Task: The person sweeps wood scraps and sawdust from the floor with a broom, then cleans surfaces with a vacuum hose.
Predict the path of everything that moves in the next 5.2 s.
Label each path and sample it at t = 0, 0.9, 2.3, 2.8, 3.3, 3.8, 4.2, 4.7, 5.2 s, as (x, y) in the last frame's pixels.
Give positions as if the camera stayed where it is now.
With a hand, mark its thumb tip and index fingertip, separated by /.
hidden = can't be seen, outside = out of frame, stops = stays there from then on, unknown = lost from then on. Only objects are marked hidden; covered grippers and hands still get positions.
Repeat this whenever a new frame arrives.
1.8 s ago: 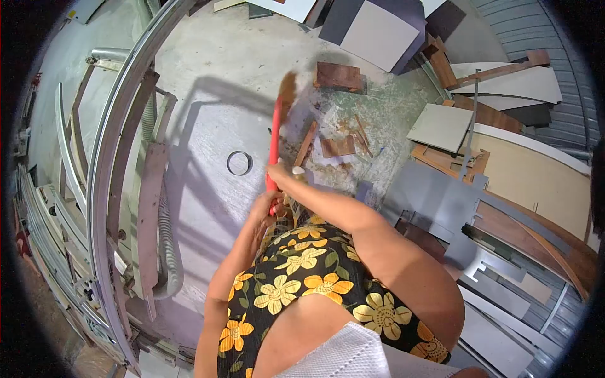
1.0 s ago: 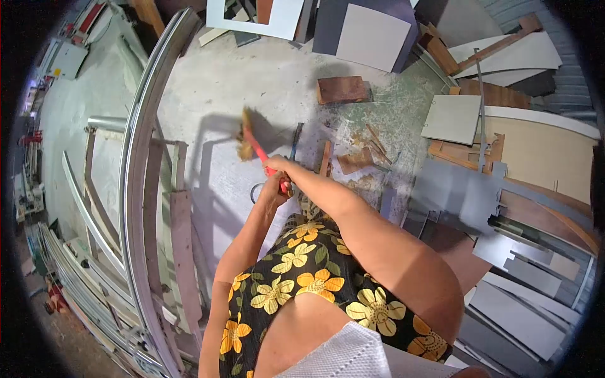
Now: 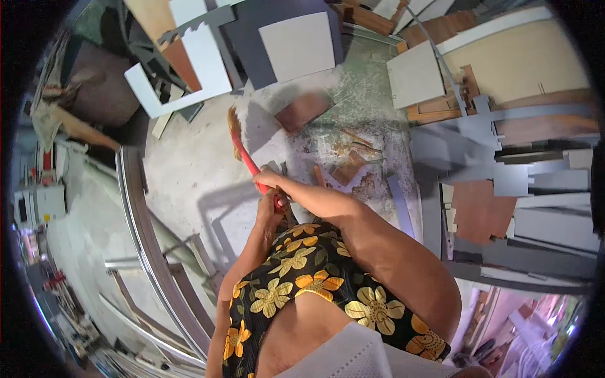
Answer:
red-handled straw broom: (249, 162) (355, 125) (361, 263) (347, 246) (349, 207) (312, 212) (298, 210) (256, 219) (218, 215)
left hand: (278, 188)/(277, 191) (288, 169)/(290, 166) (327, 275)/(312, 272) (324, 266)/(317, 264) (288, 217)/(284, 213) (266, 193)/(260, 188) (244, 188)/(241, 183) (221, 186)/(219, 183) (188, 182)/(190, 178)
right hand: (254, 181)/(256, 185) (315, 137)/(322, 138) (329, 267)/(336, 265) (329, 234)/(327, 234) (322, 203)/(328, 204) (295, 203)/(295, 201) (279, 198)/(279, 199) (248, 201)/(248, 201) (220, 197)/(220, 196)

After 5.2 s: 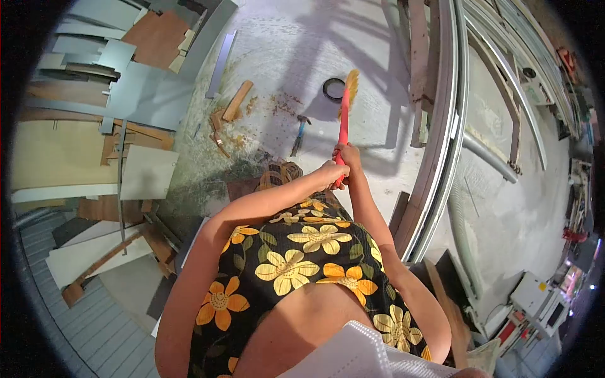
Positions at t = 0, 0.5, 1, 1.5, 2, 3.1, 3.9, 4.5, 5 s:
red-handled straw broom: (344, 125) (351, 124) (300, 115) (266, 119) (238, 149) (249, 180) (225, 195) (290, 222) (300, 243)
left hand: (349, 172)/(346, 176) (353, 183)/(351, 184) (309, 155)/(309, 157) (292, 167)/(290, 165) (271, 198)/(269, 193) (266, 237)/(265, 234) (227, 250)/(226, 244) (272, 270)/(271, 264) (277, 276)/(276, 273)
right hand: (338, 145)/(337, 146) (342, 152)/(344, 151) (302, 141)/(302, 141) (280, 151)/(281, 148) (256, 179)/(255, 175) (252, 213)/(255, 209) (227, 215)/(229, 213) (278, 236)/(279, 235) (288, 249)/(287, 249)

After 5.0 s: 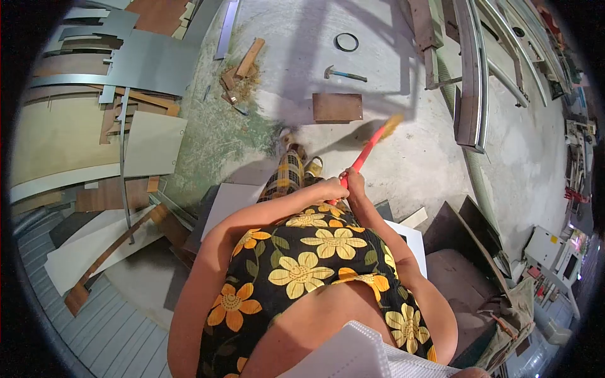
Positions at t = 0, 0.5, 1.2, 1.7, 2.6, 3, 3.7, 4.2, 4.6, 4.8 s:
red-handled straw broom: (364, 155) (266, 147) (256, 146) (275, 121) (336, 69) (383, 147) (454, 246) (454, 241) (457, 237) (465, 237)
left hand: (346, 196)/(342, 195) (259, 185)/(255, 187) (232, 185)/(237, 184) (260, 180)/(261, 179) (356, 96)/(355, 105) (394, 158)/(386, 170) (447, 260)/(444, 257) (450, 263)/(449, 260) (458, 258)/(456, 255) (467, 255)/(466, 254)
right hand: (347, 169)/(346, 170) (252, 169)/(253, 172) (232, 170)/(234, 177) (249, 145)/(251, 150) (341, 68)/(339, 77) (388, 130)/(381, 137) (454, 226)/(446, 224) (454, 235)/(449, 233) (457, 237)/(453, 234) (463, 238)/(459, 235)

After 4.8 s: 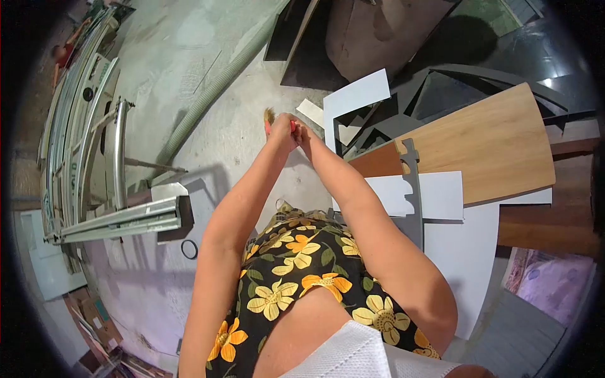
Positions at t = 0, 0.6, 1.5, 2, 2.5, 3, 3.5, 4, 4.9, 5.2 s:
red-handled straw broom: (275, 126) (255, 79) (274, 26) outside (227, 1) outside outside outside outside outside
left hand: (293, 118)/(292, 119) (265, 59)/(266, 62) (273, 1)/(273, 6) outside outside outside outside outside outside outside
right hand: (282, 117)/(281, 124) (265, 70)/(265, 75) (270, 25)/(270, 29) outside (241, 14)/(238, 15) outside (228, 5)/(225, 6) outside outside outside

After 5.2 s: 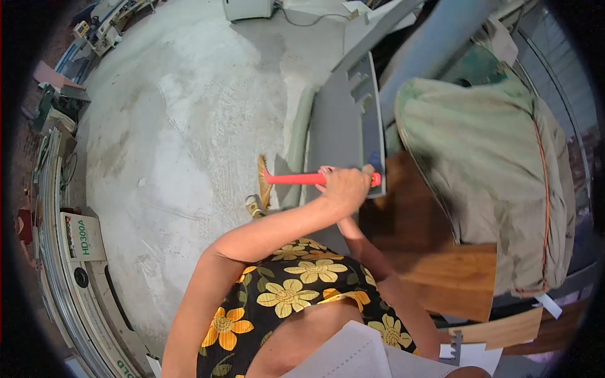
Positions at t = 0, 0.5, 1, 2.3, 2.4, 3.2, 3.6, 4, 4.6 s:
red-handled straw broom: (307, 179) (255, 104) (281, 89) (320, 98) (320, 98) (320, 98) hidden hidden hidden
left hand: (362, 180)/(359, 176) (290, 103)/(293, 77) (263, 83)/(268, 66) (256, 64)/(257, 63) (246, 61)/(247, 58) (200, 9)/(189, 13) outside/(181, 3) outside outside
right hand: (320, 175)/(316, 173) (280, 111)/(279, 111) (300, 83)/(300, 84) (284, 73)/(289, 87) (274, 68)/(279, 81) (209, 2)/(215, 10) outside outside outside

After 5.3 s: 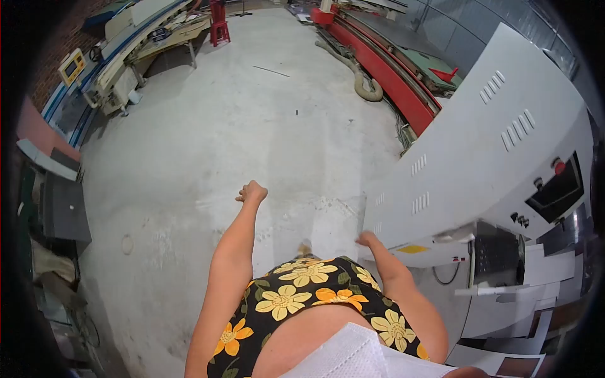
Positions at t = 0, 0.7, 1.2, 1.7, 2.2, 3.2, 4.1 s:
left hand: (261, 193)/(255, 187) (255, 118)/(250, 120) (271, 81)/(270, 83) (306, 68)/(305, 70) (286, 90)/(283, 92) (320, 69)/(319, 72) (333, 61)/(332, 62)
right hand: (354, 241)/(361, 240) (321, 133)/(324, 133) (329, 79)/(332, 81) (343, 76)/(345, 79) (346, 68)/(348, 72) (378, 69)/(378, 70) (381, 73)/(382, 75)

